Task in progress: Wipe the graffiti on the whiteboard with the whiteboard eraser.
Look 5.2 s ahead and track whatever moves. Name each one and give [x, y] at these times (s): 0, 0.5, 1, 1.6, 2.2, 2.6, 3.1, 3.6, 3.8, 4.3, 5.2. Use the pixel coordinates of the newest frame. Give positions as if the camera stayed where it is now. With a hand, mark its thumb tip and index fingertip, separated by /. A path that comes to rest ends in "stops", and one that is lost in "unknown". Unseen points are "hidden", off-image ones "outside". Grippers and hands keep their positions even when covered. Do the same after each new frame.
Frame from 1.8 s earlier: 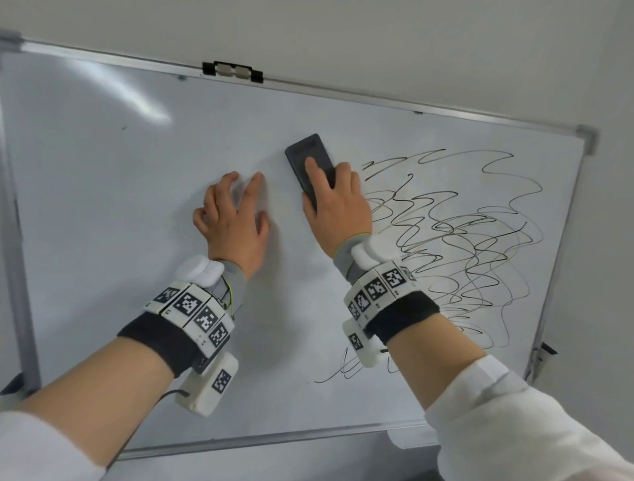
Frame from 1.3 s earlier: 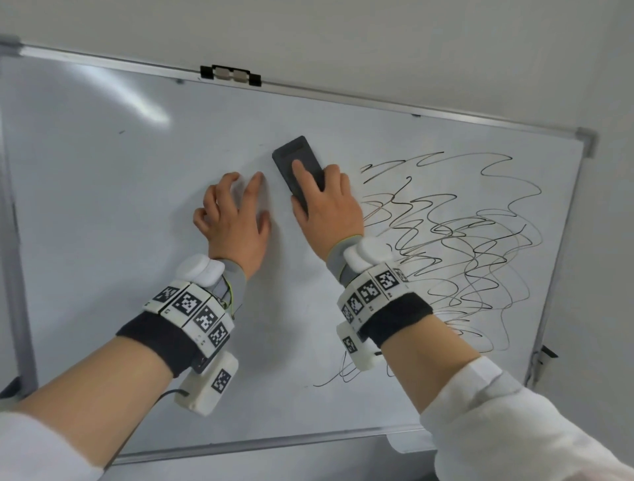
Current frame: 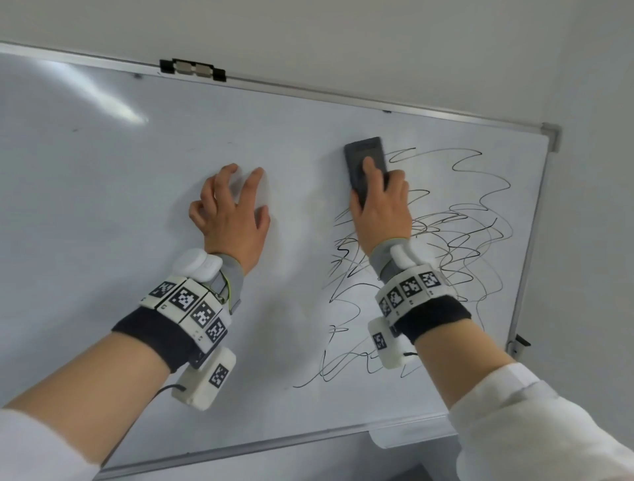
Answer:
dark gray whiteboard eraser: [369, 173] [368, 174] [372, 187] [372, 193] [360, 195] [400, 165] [409, 158] [407, 158] [384, 172] [389, 192] [341, 250]
left hand: [260, 209]/[257, 174] [263, 207]/[255, 173] [261, 204]/[262, 174] [286, 207]/[287, 176] [284, 206]/[282, 177] [285, 204]/[282, 177] [283, 203]/[279, 176] [285, 203]/[282, 177] [284, 206]/[279, 176] [282, 219]/[277, 189] [280, 248]/[278, 217]
right hand: [354, 194]/[366, 166] [353, 197]/[367, 168] [359, 206]/[372, 179] [358, 213]/[372, 185] [345, 216]/[359, 189] [383, 184]/[401, 154] [391, 173]/[411, 143] [389, 177]/[405, 148] [367, 196]/[380, 167] [373, 213]/[387, 185] [333, 270]/[342, 242]

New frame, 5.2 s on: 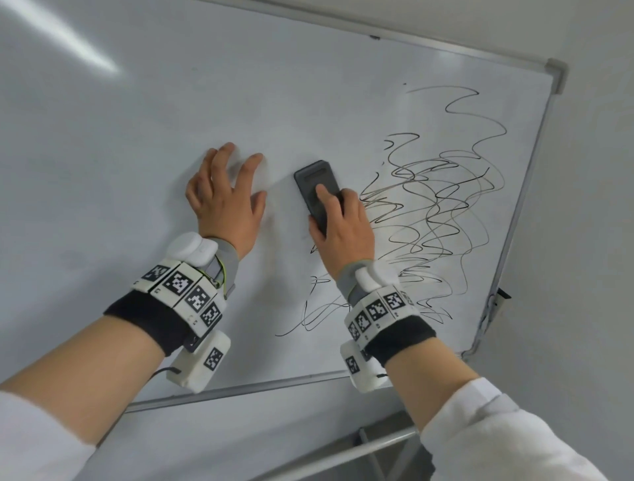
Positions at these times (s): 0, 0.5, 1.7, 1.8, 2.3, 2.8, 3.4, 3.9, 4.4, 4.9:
dark gray whiteboard eraser: [322, 195] [313, 218] [313, 228] [314, 222] [309, 247] [302, 280] [298, 307] [295, 325] [283, 334] [291, 329]
left hand: [258, 193]/[255, 159] [247, 190]/[255, 159] [248, 221]/[253, 190] [248, 225]/[253, 194] [244, 237]/[251, 206] [246, 251]/[254, 221] [244, 265]/[255, 235] stops
right hand: [313, 216]/[323, 187] [306, 238]/[311, 211] [315, 248]/[315, 223] [318, 244]/[319, 219] [325, 265]/[314, 238] [324, 282]/[305, 268] [320, 298]/[298, 297] [322, 313]/[295, 319] [304, 326]/[277, 334] [315, 320]/[287, 327]

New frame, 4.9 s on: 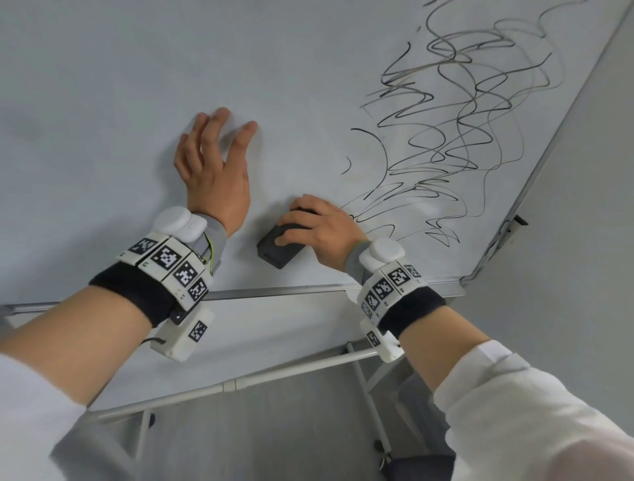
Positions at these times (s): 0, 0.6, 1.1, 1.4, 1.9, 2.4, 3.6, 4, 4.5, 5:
dark gray whiteboard eraser: [286, 239] [321, 245] [335, 223] [346, 235] [352, 218] [364, 238] [367, 165] [384, 125] [397, 100] [424, 67]
left hand: [232, 160]/[247, 123] [255, 170]/[258, 131] [267, 172]/[273, 137] [271, 172]/[274, 136] [276, 165]/[289, 129] [282, 161]/[294, 126] [288, 153]/[298, 119] [294, 135]/[303, 98] [300, 109]/[308, 66] [303, 92]/[312, 48]
right hand: [313, 233]/[282, 236] [343, 238]/[317, 242] [361, 220]/[338, 216] [369, 228]/[347, 225] [379, 219]/[357, 207] [382, 244]/[371, 230] [376, 182]/[373, 146] [390, 147]/[399, 102] [401, 127]/[414, 76] [411, 99]/[445, 44]

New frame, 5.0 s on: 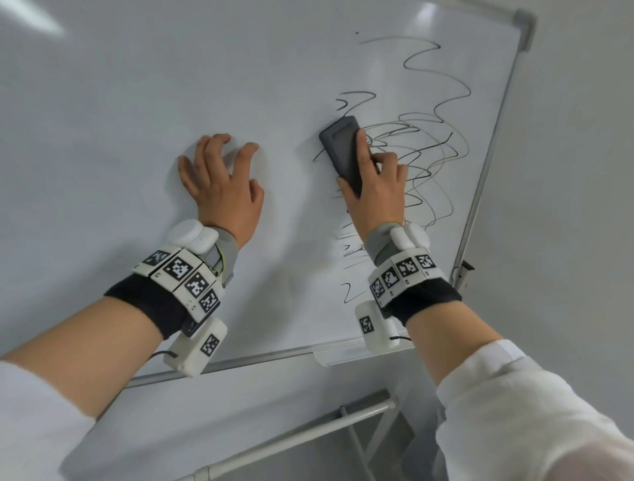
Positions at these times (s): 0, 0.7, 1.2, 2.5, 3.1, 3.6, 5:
dark gray whiteboard eraser: [349, 154] [323, 152] [328, 123] [374, 77] [384, 56] [398, 47] [405, 60]
left hand: [244, 181]/[249, 147] [243, 162]/[247, 128] [241, 154]/[245, 120] [250, 119]/[257, 78] [251, 112]/[259, 71] [259, 107]/[266, 67] [269, 107]/[274, 63]
right hand: [343, 178]/[363, 136] [312, 175]/[329, 128] [316, 145]/[336, 93] [354, 93]/[392, 43] [365, 78]/[393, 34] [379, 71]/[408, 22] [389, 84]/[418, 40]

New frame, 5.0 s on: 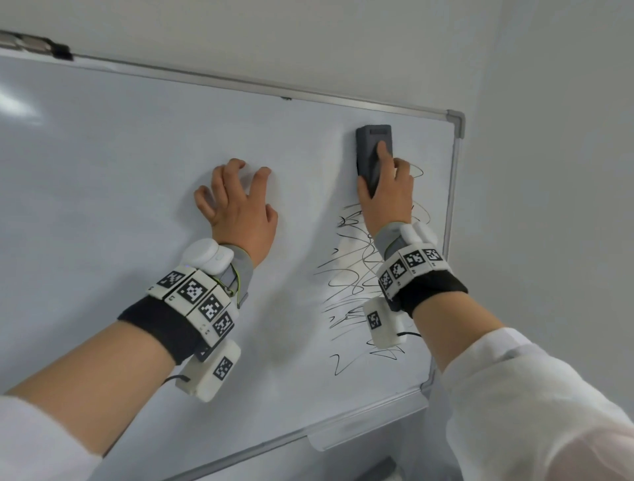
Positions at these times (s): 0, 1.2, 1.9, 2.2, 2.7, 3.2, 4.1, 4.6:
dark gray whiteboard eraser: [374, 160] [403, 148] [414, 166] [427, 171] [370, 192] [335, 205] [317, 238] [307, 239]
left hand: [260, 206]/[263, 171] [271, 194]/[276, 162] [277, 198]/[282, 168] [282, 201]/[286, 172] [280, 208]/[283, 177] [274, 210]/[277, 179] [258, 222]/[264, 190] [243, 229]/[257, 196]
right hand: [363, 178]/[383, 144] [395, 169]/[408, 136] [401, 183]/[421, 155] [413, 186]/[434, 161] [364, 215]/[374, 185] [330, 230]/[336, 198] [325, 258]/[318, 234] [320, 256]/[308, 235]

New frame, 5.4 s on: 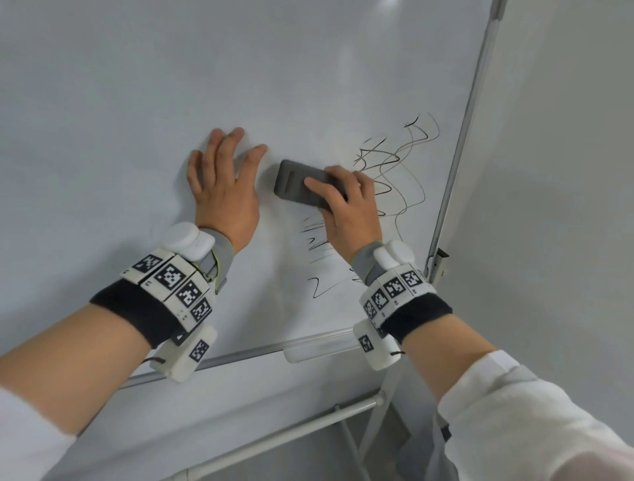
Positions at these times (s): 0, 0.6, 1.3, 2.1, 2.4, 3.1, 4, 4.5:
dark gray whiteboard eraser: [308, 185] [313, 212] [312, 269] [319, 291] [317, 292] [330, 252] [350, 247] [361, 267]
left hand: [237, 186]/[257, 146] [244, 205]/[256, 168] [255, 228]/[265, 192] [264, 246]/[274, 213] [263, 247]/[273, 214] [264, 243]/[274, 210] [272, 240]/[279, 209] [278, 238]/[288, 209]
right hand: [332, 204]/[312, 178] [339, 223]/[318, 203] [336, 269]/[315, 260] [339, 293]/[320, 288] [337, 293]/[320, 287] [352, 263]/[337, 247] [367, 265]/[361, 252] [379, 279]/[371, 269]

